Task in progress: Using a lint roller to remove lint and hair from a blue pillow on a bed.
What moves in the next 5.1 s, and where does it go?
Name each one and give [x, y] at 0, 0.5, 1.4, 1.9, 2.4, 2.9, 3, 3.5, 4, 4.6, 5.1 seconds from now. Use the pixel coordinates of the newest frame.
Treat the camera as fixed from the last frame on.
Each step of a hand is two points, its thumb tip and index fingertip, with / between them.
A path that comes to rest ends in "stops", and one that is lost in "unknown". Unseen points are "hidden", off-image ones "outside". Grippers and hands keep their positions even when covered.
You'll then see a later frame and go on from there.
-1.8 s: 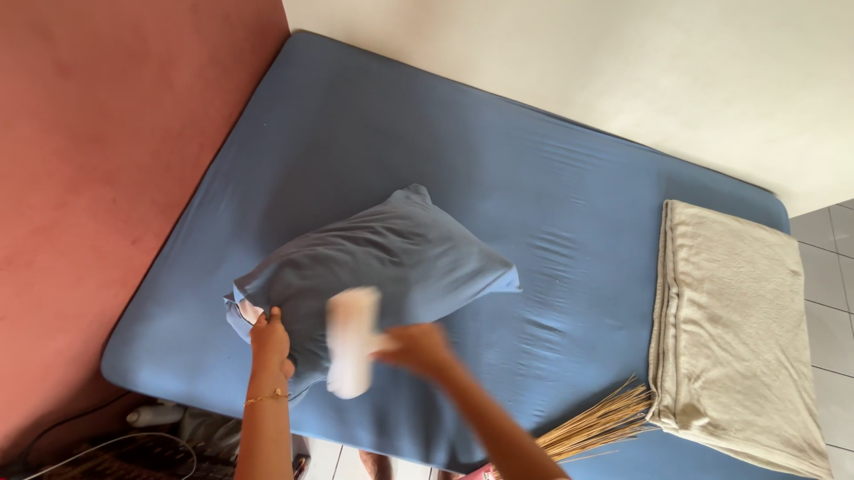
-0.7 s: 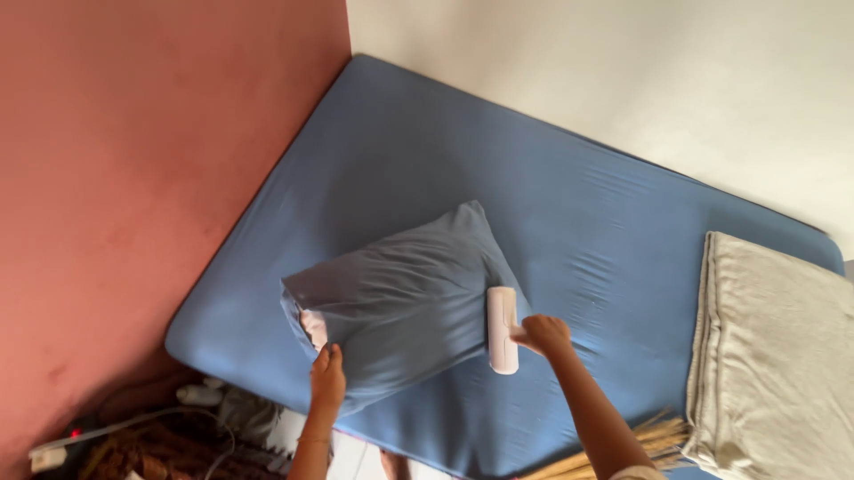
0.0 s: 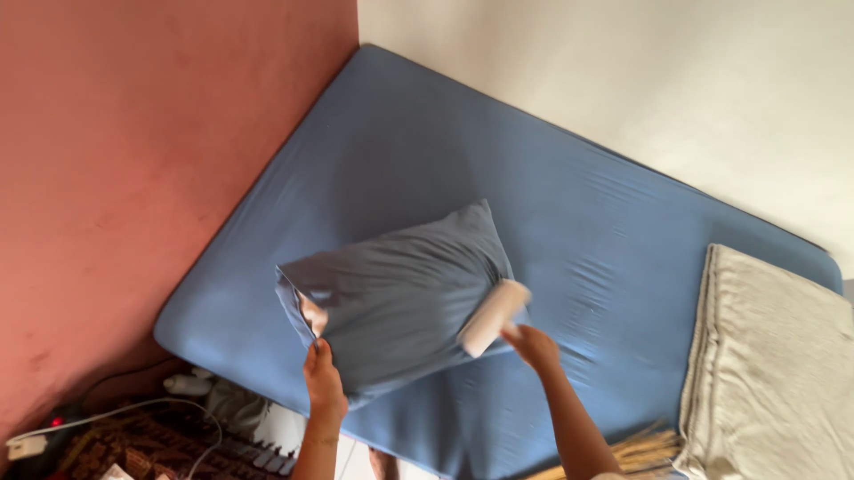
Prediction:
blue pillow: [400, 301] [434, 303] [465, 345] [453, 343] [434, 300] [446, 287] [446, 288] [443, 292] [436, 312] [436, 290] [445, 286]
pale pink lint roller: [494, 319] [533, 340] [562, 279] [552, 316] [495, 319] [388, 332] [404, 325] [472, 312] [503, 303] [480, 321] [396, 345]
left hand: [320, 339]/[330, 344] [450, 337]/[462, 332] [371, 341]/[357, 343] [348, 323]/[346, 320] [362, 357]/[336, 350] [351, 340]/[363, 338] [346, 337]/[355, 340] [351, 329]/[364, 339] [346, 355]/[352, 362] [353, 308]/[339, 317] [381, 306]/[356, 310]
right hand: [500, 328]/[515, 342] [520, 340]/[514, 356] [538, 305]/[538, 316] [560, 334]/[567, 338] [507, 339]/[518, 351] [409, 341]/[425, 339] [425, 332]/[439, 332] [486, 327]/[497, 327] [505, 308]/[524, 310] [487, 335]/[502, 331] [424, 357]/[435, 343]

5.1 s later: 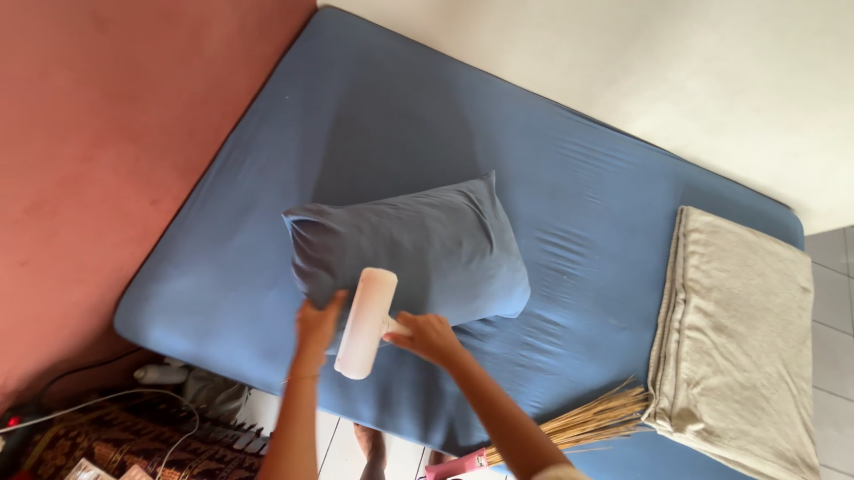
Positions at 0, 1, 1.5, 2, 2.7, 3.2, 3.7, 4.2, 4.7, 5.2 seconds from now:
blue pillow: [411, 260] [392, 294] [369, 295] [382, 309] [417, 319] [391, 320] [375, 301] [390, 310] [398, 318] [397, 317]
pale pink lint roller: [367, 323] [505, 261] [483, 306] [474, 311] [500, 318] [531, 380] [476, 331] [366, 295] [309, 331] [472, 282]
left hand: [344, 284]/[322, 290] [360, 251]/[349, 234] [495, 250]/[477, 235] [478, 245]/[477, 254] [484, 247]/[482, 269] [478, 251]/[466, 256] [311, 288]/[278, 282] [290, 312]/[288, 305] [290, 312]/[282, 314] [300, 300]/[303, 300]
right hand: [395, 332]/[406, 318] [507, 283]/[502, 296] [488, 323]/[489, 335] [476, 330]/[481, 342] [510, 338]/[513, 353] [533, 397]/[530, 416] [484, 350]/[497, 365] [390, 310]/[403, 315] [328, 332]/[347, 326] [477, 289]/[497, 294]

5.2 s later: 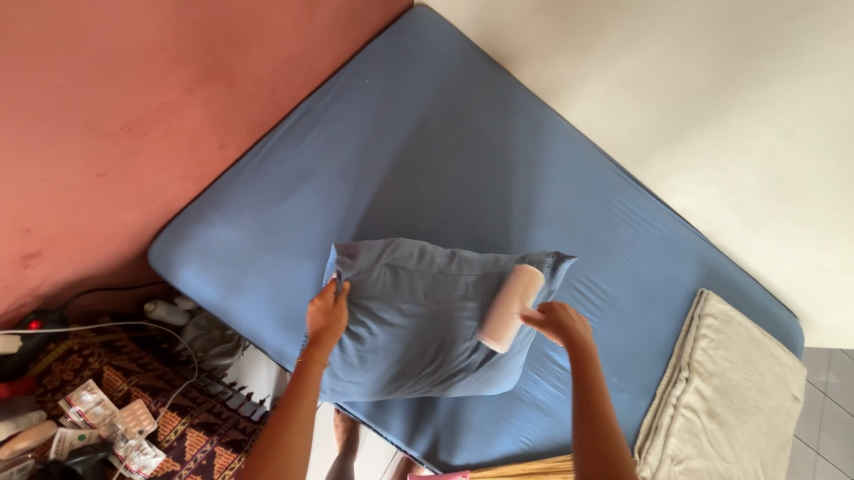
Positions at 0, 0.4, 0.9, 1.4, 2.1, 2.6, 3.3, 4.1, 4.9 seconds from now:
blue pillow: [430, 321] [435, 327] [436, 325] [437, 334] [457, 336] [423, 300] [422, 300] [421, 292] [410, 301]
pale pink lint roller: [511, 308] [392, 310] [409, 293] [434, 307] [462, 315] [473, 288] [318, 306] [431, 306] [483, 283]
left hand: [343, 280]/[342, 280] [349, 283]/[354, 278] [346, 285]/[356, 281] [365, 292]/[375, 290] [403, 297]/[417, 287] [335, 264]/[325, 263] [302, 272]/[308, 276] [365, 269]/[362, 251] [392, 338]/[356, 276]
right hand: [516, 317]/[532, 326] [415, 320]/[428, 315] [430, 309]/[439, 323] [455, 318]/[462, 338] [470, 335]/[474, 369] [476, 297]/[479, 320] [342, 323]/[356, 318] [447, 323]/[461, 327] [491, 306]/[492, 314]

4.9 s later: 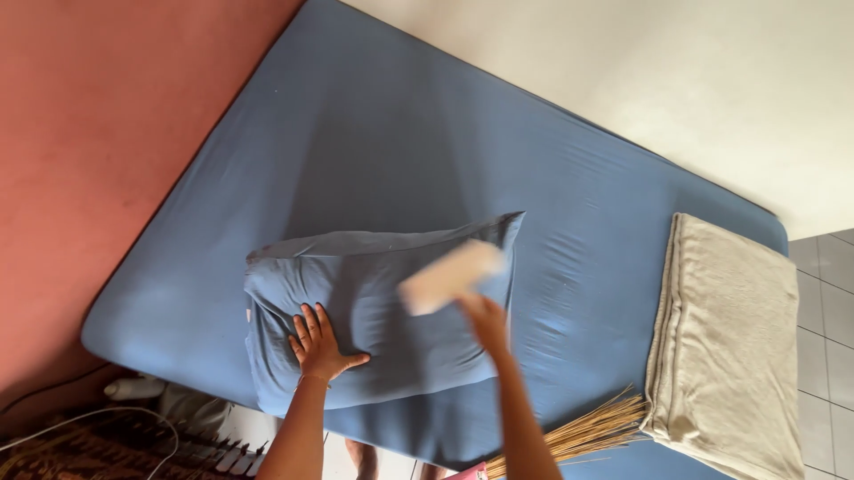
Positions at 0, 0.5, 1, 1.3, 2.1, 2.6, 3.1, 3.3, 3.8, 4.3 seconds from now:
blue pillow: [380, 316] [393, 316] [405, 310] [418, 321] [445, 387] [455, 403] [470, 431] [462, 431] [438, 427] [420, 399]
pale pink lint roller: [451, 277] [449, 307] [502, 339] [409, 344] [446, 326] [554, 279] [505, 305] [561, 274] [470, 358] [470, 380]
left hand: [371, 360]/[317, 306] [357, 373]/[305, 309] [330, 356]/[307, 335] [357, 371]/[349, 338] [422, 419]/[428, 358] [434, 428]/[429, 360] outside/[447, 387] [456, 469]/[433, 397] [483, 388]/[418, 367] [465, 325]/[438, 316]
right hand: [464, 300]/[469, 306] [454, 322]/[472, 322] [507, 366]/[501, 369] [439, 364]/[461, 363] [479, 348]/[491, 320] [568, 309]/[589, 299] [531, 329]/[548, 315] [562, 308]/[577, 307] [485, 380]/[496, 396] [482, 406]/[487, 422]

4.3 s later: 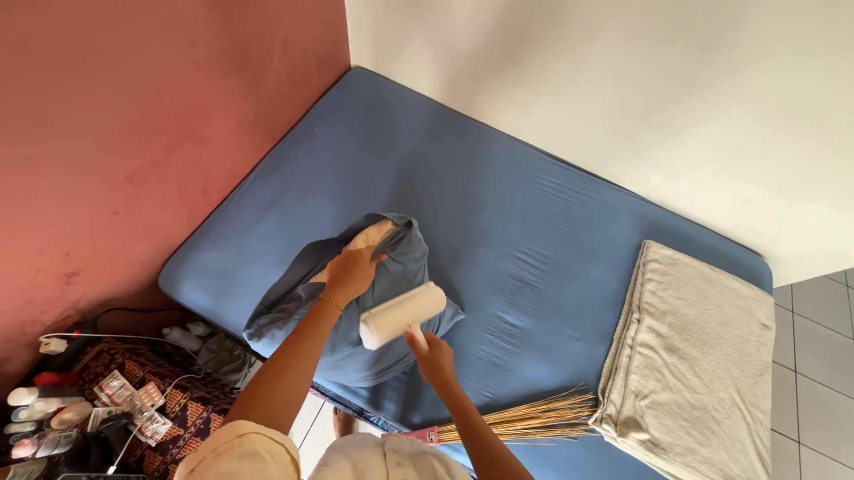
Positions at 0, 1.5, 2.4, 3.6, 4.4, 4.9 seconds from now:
blue pillow: [354, 304] [367, 316] [375, 306] [409, 310] [399, 309] [398, 307]
pale pink lint roller: [403, 315] [408, 316] [425, 308] [469, 283] [506, 275] [425, 294]
left hand: [387, 255]/[375, 254] [409, 262]/[406, 267] [346, 271]/[339, 261] [363, 289]/[368, 294] [321, 286]/[330, 289] [336, 281]/[346, 298]
right hand: [408, 332]/[414, 351] [417, 339]/[429, 358] [428, 324]/[443, 345] [485, 301]/[500, 299] [518, 294]/[525, 298] [436, 309]/[454, 301]

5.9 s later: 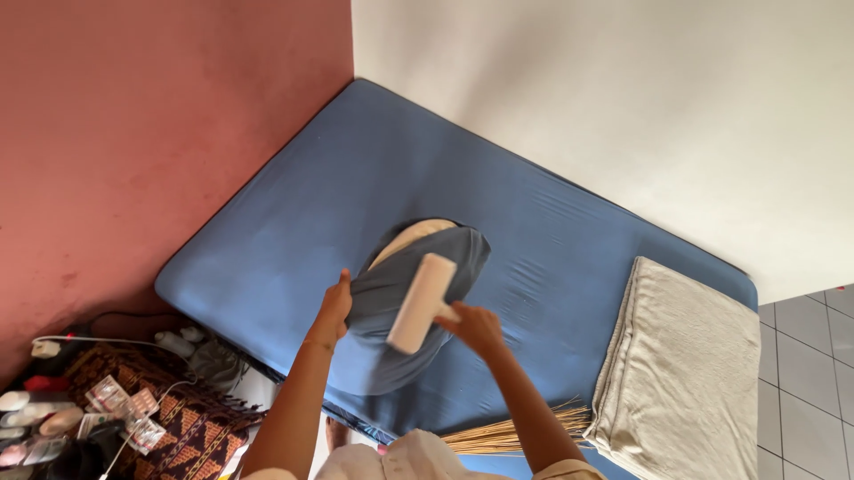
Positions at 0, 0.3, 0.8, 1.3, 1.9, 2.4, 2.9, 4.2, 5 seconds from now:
blue pillow: [403, 307] [390, 298] [391, 287] [411, 271] [428, 217] [430, 281] [455, 273] [401, 289] [393, 291]
pale pink lint roller: [422, 304] [496, 295] [388, 304] [421, 267] [467, 331] [437, 307] [466, 276] [455, 301] [480, 351]
left hand: [347, 267]/[349, 288] [306, 248]/[316, 271] [371, 257]/[362, 245] [417, 195]/[414, 204] [449, 129]/[445, 130] [400, 149]/[420, 162] [414, 176]/[451, 190] [402, 185]/[427, 203] [386, 209]/[404, 217]
right hand: [435, 322]/[454, 316] [491, 310]/[508, 314] [397, 327]/[415, 334] [420, 298]/[429, 314] [466, 355]/[469, 372] [442, 325]/[451, 341] [471, 302]/[474, 329] [478, 328]/[496, 333] [490, 372]/[503, 389]

